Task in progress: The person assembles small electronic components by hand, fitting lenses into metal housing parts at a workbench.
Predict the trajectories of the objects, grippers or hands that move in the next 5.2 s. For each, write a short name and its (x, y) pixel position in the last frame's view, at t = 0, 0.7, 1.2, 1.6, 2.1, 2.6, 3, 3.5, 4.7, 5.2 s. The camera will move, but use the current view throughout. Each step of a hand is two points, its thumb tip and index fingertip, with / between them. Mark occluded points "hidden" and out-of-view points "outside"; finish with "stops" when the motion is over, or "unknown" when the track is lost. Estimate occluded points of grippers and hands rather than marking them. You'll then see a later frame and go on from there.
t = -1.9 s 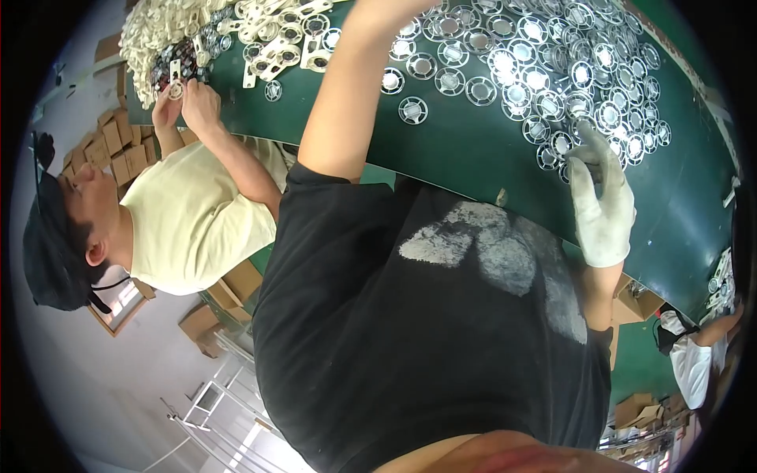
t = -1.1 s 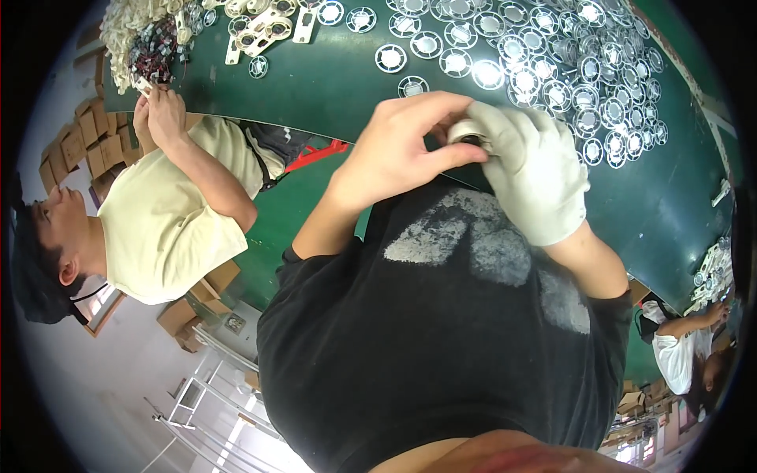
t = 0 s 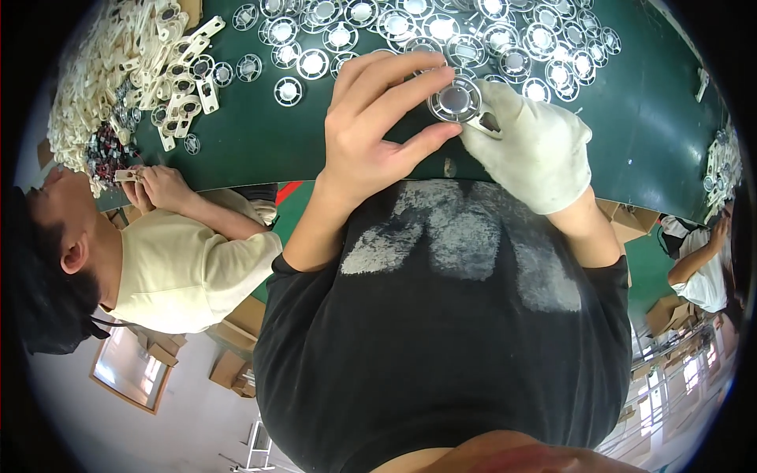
cream plastic housing: (475, 115) (482, 131) (468, 130) outside hidden hidden hidden hidden hidden hidden
round chrome spoked cover: (454, 98) (465, 135) (463, 138) outside hidden hidden hidden hidden hidden hidden
cream plastic housing: hidden hidden hidden (196, 87) (201, 76) (411, 108) (454, 99) (457, 108) (468, 117) hidden
round chrome spoked cover: (289, 91) (289, 91) (289, 91) (289, 91) (289, 91) (289, 91) (299, 87) (431, 100) (462, 128) hidden
left hand: (449, 122)/(448, 72) (468, 156)/(469, 100) (482, 159)/(491, 111) outside (216, 75)/(199, 69) (411, 140)/(383, 112) (323, 87)/(281, 85) (431, 130)/(438, 108) (475, 131)/(483, 96) outside
right hand: (472, 115)/(480, 91) (459, 156)/(460, 149) (449, 144)/(476, 130) (505, 107)/(512, 58) (469, 129)/(456, 95) (410, 132)/(410, 79) (449, 110)/(455, 82) (458, 118)/(455, 89) (449, 137)/(455, 116) (474, 118)/(469, 78)

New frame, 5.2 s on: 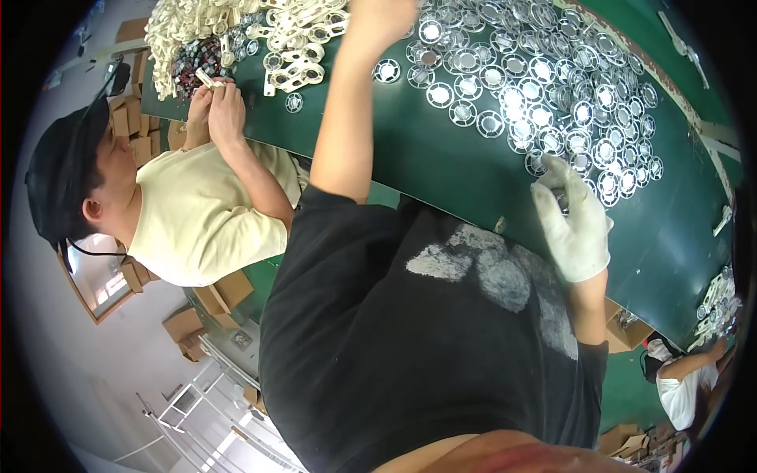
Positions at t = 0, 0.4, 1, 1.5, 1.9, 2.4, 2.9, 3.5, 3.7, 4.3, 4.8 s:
cream plastic housing: hidden (318, 36) (513, 177) (518, 176) (521, 176) (536, 184) (546, 196) (550, 203) (545, 179) (541, 23) hidden
round chrome spoked cover: (440, 95) (440, 95) (429, 106) (422, 114) (490, 163) (523, 169) (537, 189) (540, 196) (535, 187) (518, 20) hidden
left hand: outside (332, 39)/(305, 28) (458, 119)/(460, 88) (419, 117)/(407, 100) (485, 184)/(503, 144) (516, 185)/(538, 157) (511, 193)/(542, 184) (519, 208)/(539, 186) (526, 201)/(560, 150) (489, 2)/outside (346, 29)/(342, 21)
right hand: (539, 191)/(547, 161) (522, 199)/(525, 171) (516, 193)/(526, 177) (519, 191)/(527, 177) (524, 188)/(530, 182) (533, 186)/(541, 185) (513, 195)/(522, 206) (520, 210)/(520, 219) (522, 189)/(512, 188) (552, 184)/(570, 142) (523, 201)/(526, 166)

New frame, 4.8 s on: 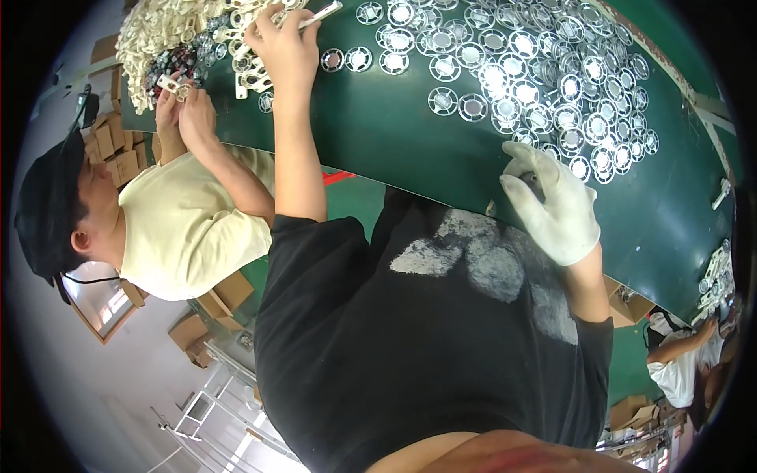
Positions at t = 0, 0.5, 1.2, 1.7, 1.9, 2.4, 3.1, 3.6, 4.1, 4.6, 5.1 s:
cream plastic housing: (315, 18) (498, 153) (517, 168) (529, 174) (533, 178) (526, 175) hidden hidden hidden hidden hidden
round chrome spoked cover: (442, 101) (462, 118) (495, 153) (512, 162) (515, 165) (519, 185) hidden hidden hidden hidden hidden
cream plastic housing: hidden hidden hidden hidden hidden hidden hidden (278, 8) (573, 129) (541, 164) (534, 179)
round chrome spoked cover: (472, 106) (472, 106) (472, 106) (472, 106) (472, 106) (472, 106) (472, 106) (472, 106) (472, 106) (476, 124) (523, 164)
left hand: (315, 20)/(310, 12) (464, 127)/(469, 109) (498, 179)/(495, 132) (504, 188)/(527, 139) (506, 184)/(534, 144) (527, 202)/(550, 157) outside (281, 12)/outside (522, 182)/(549, 180) (480, 145)/(479, 108) (507, 180)/(537, 151)
right hand: (512, 184)/(513, 147) (507, 172)/(515, 147) (510, 181)/(516, 161) (519, 180)/(529, 164) (519, 189)/(524, 175) (507, 189)/(511, 172) (529, 179)/(531, 148) (520, 182)/(520, 153) (577, 139)/(542, 120) (532, 186)/(538, 194) (525, 187)/(526, 189)

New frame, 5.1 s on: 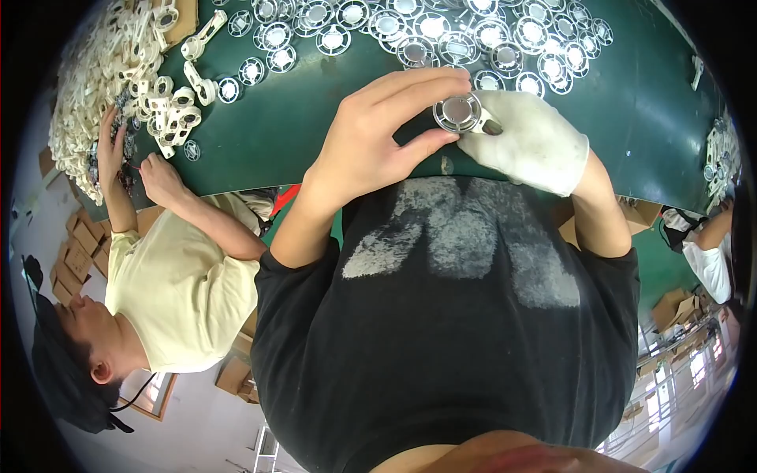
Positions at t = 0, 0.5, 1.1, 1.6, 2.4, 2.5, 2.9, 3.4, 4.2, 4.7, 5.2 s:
cream plastic housing: (480, 119) (478, 119) (485, 124) (465, 111) hidden hidden hidden hidden hidden hidden hidden
round chrome spoked cover: (457, 110) (456, 111) (462, 125) (457, 120) hidden hidden hidden hidden hidden hidden hidden
cream plastic housing: (201, 38) (201, 38) (201, 38) (201, 38) (204, 35) (204, 35) (464, 88) (493, 85) (475, 97) (477, 115) (483, 111)
round chrome spoked cover: hidden hidden hidden hidden hidden hidden hidden (407, 58) (440, 100) (450, 106) (458, 99)
left hand: (448, 134)/(467, 89) (454, 139)/(465, 83) (460, 148)/(471, 91) (480, 129)/(488, 94) (210, 42)/(194, 34) (206, 44)/(192, 38) (459, 88)/(452, 64) (425, 62)/(404, 34) (468, 106)/(460, 57) (475, 111)/(465, 68) (476, 128)/(458, 66)
right hand: (472, 133)/(477, 133) (468, 136)/(471, 136) (463, 147)/(481, 163) (448, 131)/(456, 114) (467, 129)/(456, 93) (463, 130)/(449, 95) (468, 104)/(461, 67) (488, 104)/(501, 75) (469, 116)/(480, 82) (474, 126)/(474, 97) (482, 126)/(480, 93)

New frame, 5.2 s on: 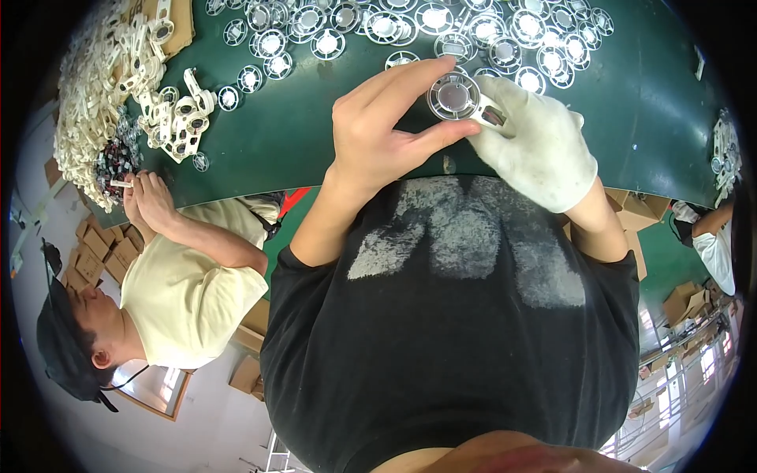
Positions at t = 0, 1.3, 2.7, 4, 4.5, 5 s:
cream plastic housing: hidden hidden (485, 88) (489, 109) (494, 128) (470, 91)
round chrome spoked cover: (402, 61) (402, 61) (400, 73) (457, 93) (477, 134) (438, 84)
left hand: (472, 125)/(450, 63) outside (400, 84)/(391, 66) (482, 123)/(468, 57) (487, 167)/(498, 101) (472, 92)/(480, 71)
right hand: (478, 123)/(476, 89) (503, 101)/(492, 70) (488, 109)/(492, 96) (480, 132)/(478, 122) (457, 148)/(462, 153) (460, 124)/(467, 86)

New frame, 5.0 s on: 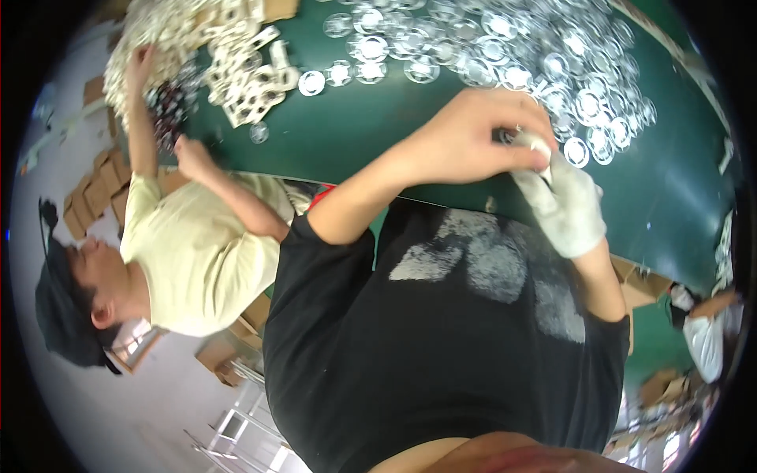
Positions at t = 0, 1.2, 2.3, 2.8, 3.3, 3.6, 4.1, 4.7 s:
cream plastic housing: hidden (495, 100) (552, 164) (556, 163) (558, 176) (535, 162) hidden hidden
round chrome spoked cover: hidden hidden (532, 152) (536, 149) (546, 175) (526, 168) hidden hidden
left hand: (539, 154)/(549, 138) (508, 97)/(486, 68) (527, 179)/(547, 157) (530, 173)/(537, 131) (530, 189)/(547, 161) (542, 182)/(556, 145) outside outside
right hand: (519, 175)/(530, 145) (517, 160)/(546, 106) (553, 171)/(534, 168) (559, 172)/(532, 160) (527, 178)/(524, 184) (515, 174)/(516, 151) (554, 160)/(557, 132) (536, 171)/(539, 140)

